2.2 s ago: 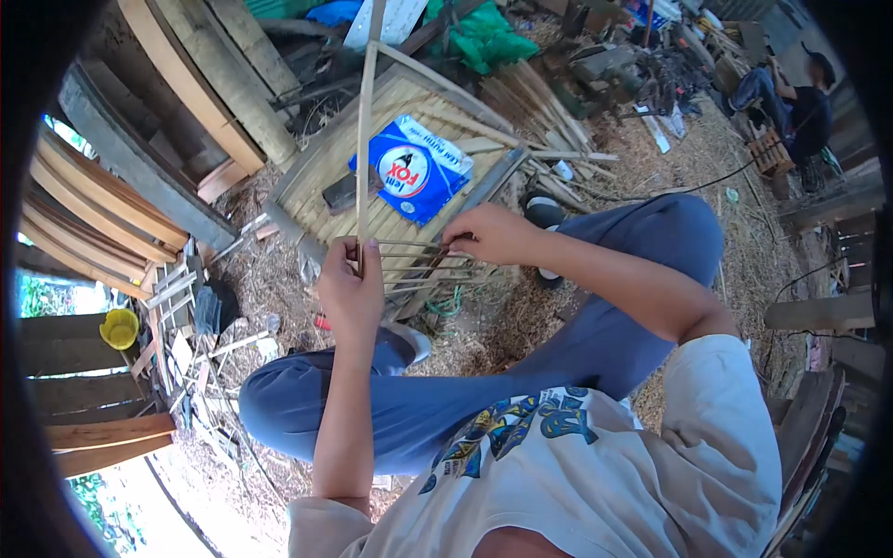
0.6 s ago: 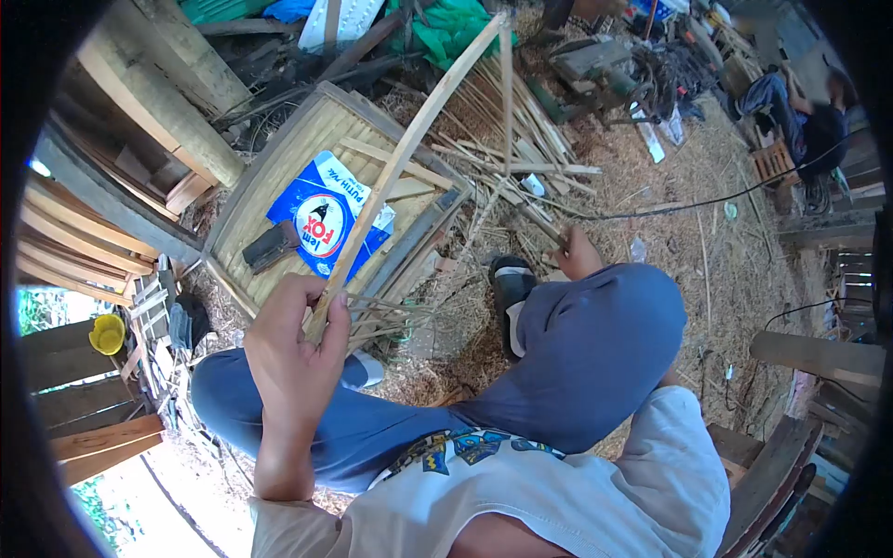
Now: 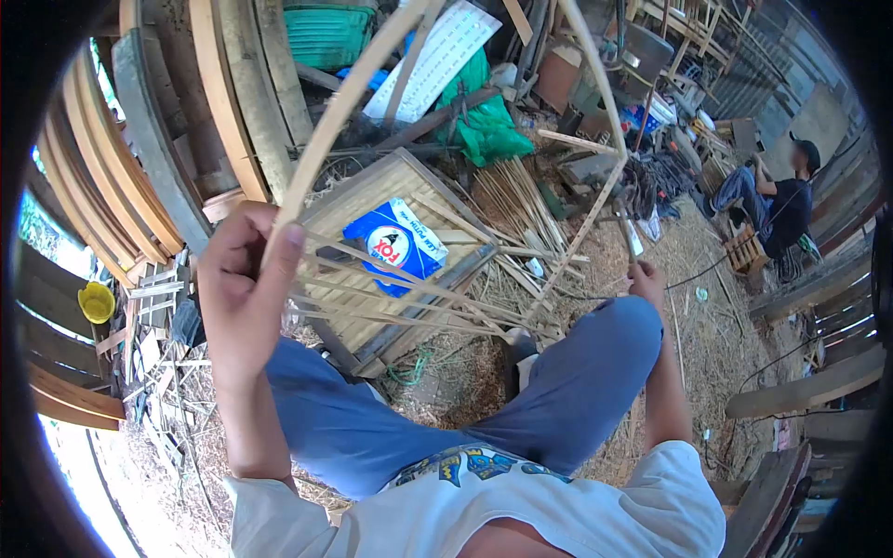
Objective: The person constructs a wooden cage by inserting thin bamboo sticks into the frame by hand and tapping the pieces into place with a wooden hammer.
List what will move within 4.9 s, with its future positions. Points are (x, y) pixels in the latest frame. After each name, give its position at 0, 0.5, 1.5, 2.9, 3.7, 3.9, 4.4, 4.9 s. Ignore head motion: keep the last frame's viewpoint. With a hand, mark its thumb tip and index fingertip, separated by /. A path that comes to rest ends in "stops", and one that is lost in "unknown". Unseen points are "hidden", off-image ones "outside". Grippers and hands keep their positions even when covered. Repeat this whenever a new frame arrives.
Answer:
wooden cage frame with bamboo sticks: (446, 167) (369, 169) (346, 226) (382, 243) stops
hammer with wooden handle: (629, 244) (630, 180) (523, 173) (531, 226) (530, 219) (522, 228) (533, 221) (544, 218)
left hand: (295, 226)/(290, 240) (193, 274)/(201, 275) (263, 323)/(269, 324) (310, 335)/(314, 337) stops
right hand: (630, 265)/(630, 261) (637, 203)/(634, 210) (538, 180)/(535, 190) (552, 244)/(542, 252) (545, 238)/(534, 246) (541, 243)/(531, 251) (548, 245)/(536, 254) (556, 236)/(544, 240)

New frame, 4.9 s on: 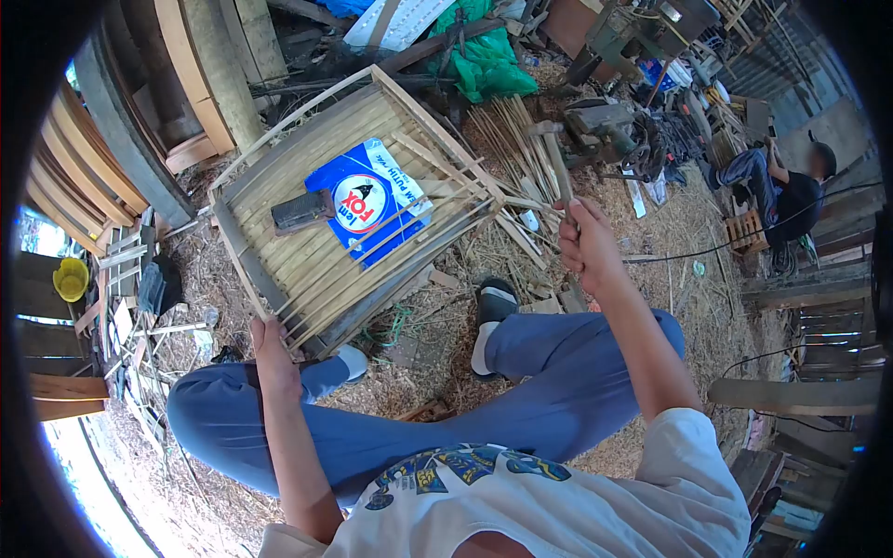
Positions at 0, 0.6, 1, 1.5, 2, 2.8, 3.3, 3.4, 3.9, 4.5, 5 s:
wooden cage frame with bamboo sticks: (349, 198) (348, 199) (345, 198) (345, 198) (345, 199) (321, 210) (322, 210) (323, 211) (323, 211) (317, 211) (332, 202)
hammer with wooden handle: (562, 181) (567, 183) (533, 204) (528, 196) (537, 195) (540, 186) (524, 164) (534, 151) (548, 157) (535, 155) (546, 169)
left hand: (270, 318)/(274, 324) (270, 319)/(273, 313) (268, 316)/(274, 311) (269, 317)/(273, 311) (268, 315)/(274, 317) (262, 326)/(264, 320) (261, 327)/(261, 331) (253, 317)/(245, 322) (477, 345)/(464, 326) (446, 189)/(429, 172) (452, 180)/(446, 171)
right hand: (573, 203)/(556, 207) (576, 205)/(560, 209) (550, 222)/(537, 235) (563, 212)/(550, 220) (554, 216)/(541, 226) (556, 201)/(541, 204) (535, 172)/(521, 179) (545, 151)/(526, 157) (554, 160)/(542, 161) (537, 155)/(530, 158) (548, 170)/(543, 172)

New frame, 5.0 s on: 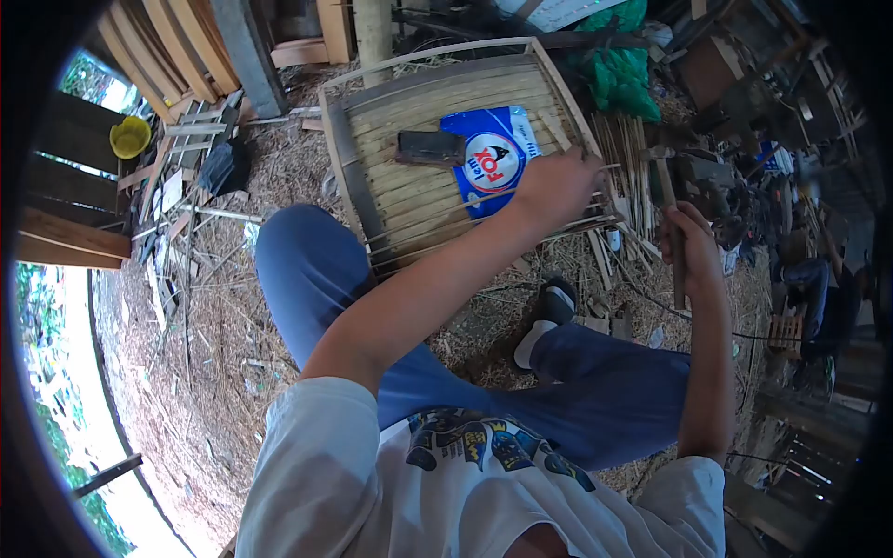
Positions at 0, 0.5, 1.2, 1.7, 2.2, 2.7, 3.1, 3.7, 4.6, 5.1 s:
hammer with wooden handle: (671, 206) (651, 225) (641, 221) (644, 220) (647, 218) (643, 222) (648, 215) (661, 217) (661, 227) (648, 213)
left hand: (592, 180)/(588, 169) (576, 183)/(577, 176) (582, 185)/(574, 180) (577, 187)/(569, 182) (574, 190)/(569, 182) (573, 189)/(567, 182) (568, 191)/(566, 182) (562, 194)/(563, 184) stops
right hand: (674, 209)/(667, 208) (657, 224)/(644, 232) (642, 222)/(634, 231) (645, 222)/(638, 230) (645, 219)/(637, 230) (652, 221)/(642, 230) (654, 219)/(646, 227) (660, 218)/(651, 223) (664, 216)/(656, 222) (651, 205)/(642, 211)

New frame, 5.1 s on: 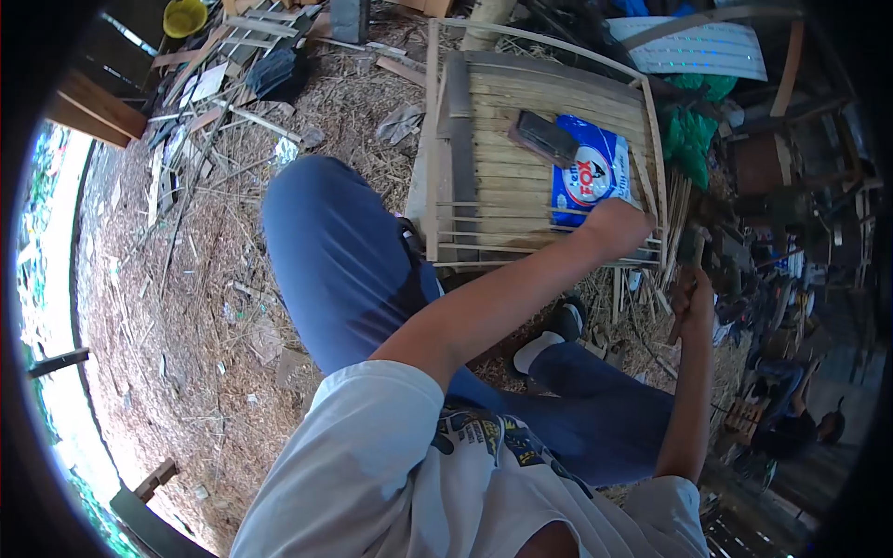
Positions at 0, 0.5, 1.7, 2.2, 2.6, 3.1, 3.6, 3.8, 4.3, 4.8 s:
wooden cage frame with bamboo sticks: (544, 156) (550, 146) (580, 165) stops
hammer with wooden handle: (692, 272) (677, 275) (699, 289) (690, 273) (680, 253) stops
left hand: (634, 233)/(636, 225) (638, 233)/(639, 229) (652, 238)/(642, 230) (650, 237)/(640, 230) (655, 238)/(655, 234) (651, 242)/(654, 240) (653, 239)/(656, 233) (657, 243)/(659, 235) stops
right hand: (698, 267)/(687, 268) (682, 262)/(674, 266) (698, 280)/(691, 283) (679, 260)/(676, 267) (662, 249)/(665, 254) stops

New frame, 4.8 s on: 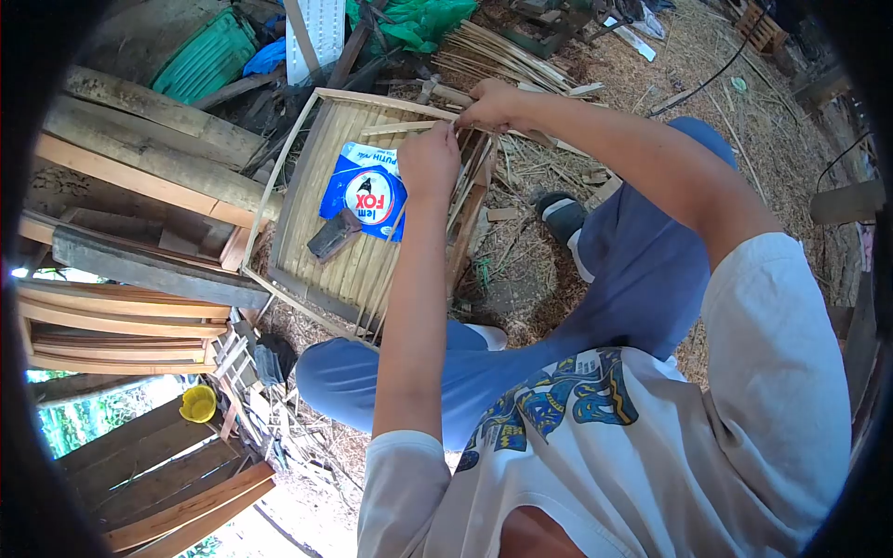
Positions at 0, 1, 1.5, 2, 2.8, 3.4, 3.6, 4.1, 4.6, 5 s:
hammer with wooden handle: (472, 103) (473, 103) (475, 103) (474, 102) (475, 101) (474, 100) (475, 101) (489, 105) (488, 116) (490, 116)
left hand: (452, 129)/(444, 135) (447, 132)/(441, 134) (448, 130)/(443, 132) (447, 130)/(442, 131) (465, 162)/(456, 148) (465, 154)/(460, 126) (465, 154)/(459, 139) (463, 146)/(456, 141) (474, 165)/(462, 156) (480, 172)/(458, 153)
right hand: (454, 126)/(472, 119) (460, 127)/(469, 106) (463, 127)/(469, 115) (466, 119)/(463, 116) (467, 117)/(467, 117) (468, 114)/(476, 118) (467, 117)/(474, 120) (479, 117)/(480, 117) stops

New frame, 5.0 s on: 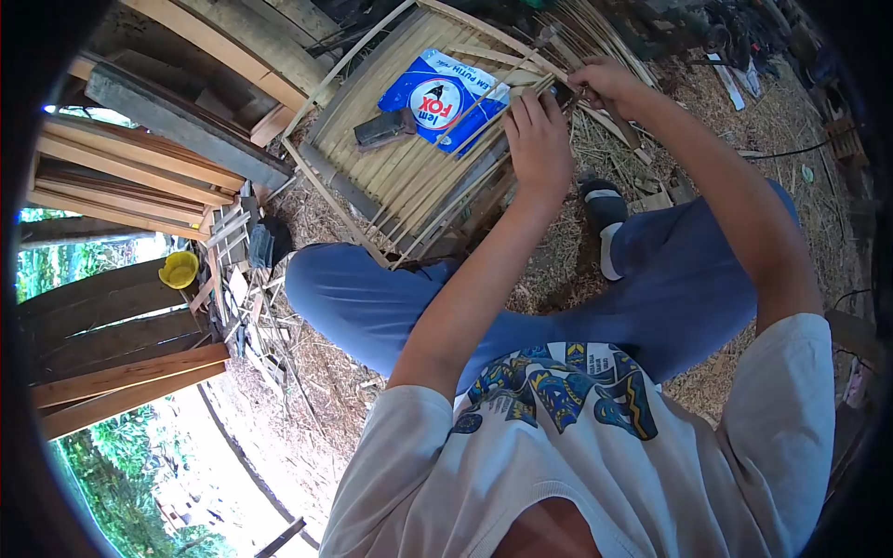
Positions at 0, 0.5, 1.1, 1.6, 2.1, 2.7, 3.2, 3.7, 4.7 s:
wooden cage frame with bamboo sticks: (416, 123) (415, 121) (418, 123) (407, 131) (407, 130) (414, 125) (404, 124) (385, 114) (401, 116)
hammer with wooden handle: (583, 78) (584, 76) (581, 73) (576, 69) (576, 67) (576, 68) (573, 63) (563, 49) (572, 51)
left hand: (556, 122)/(544, 95) (549, 117)/(539, 95) (399, 202)/(395, 189) (396, 207)/(396, 195) (397, 209)/(397, 198) (335, 168)/(323, 164) (326, 203)/(335, 199) (308, 193)/(316, 185) (313, 183)/(309, 180)
right hand: (570, 79)/(573, 78) (571, 79)/(573, 79) (566, 74)/(572, 77) (564, 71)/(569, 73) (551, 79)/(568, 80) (554, 78)/(571, 81) (551, 67)/(568, 75) (539, 48)/(553, 59) (540, 51)/(552, 54)

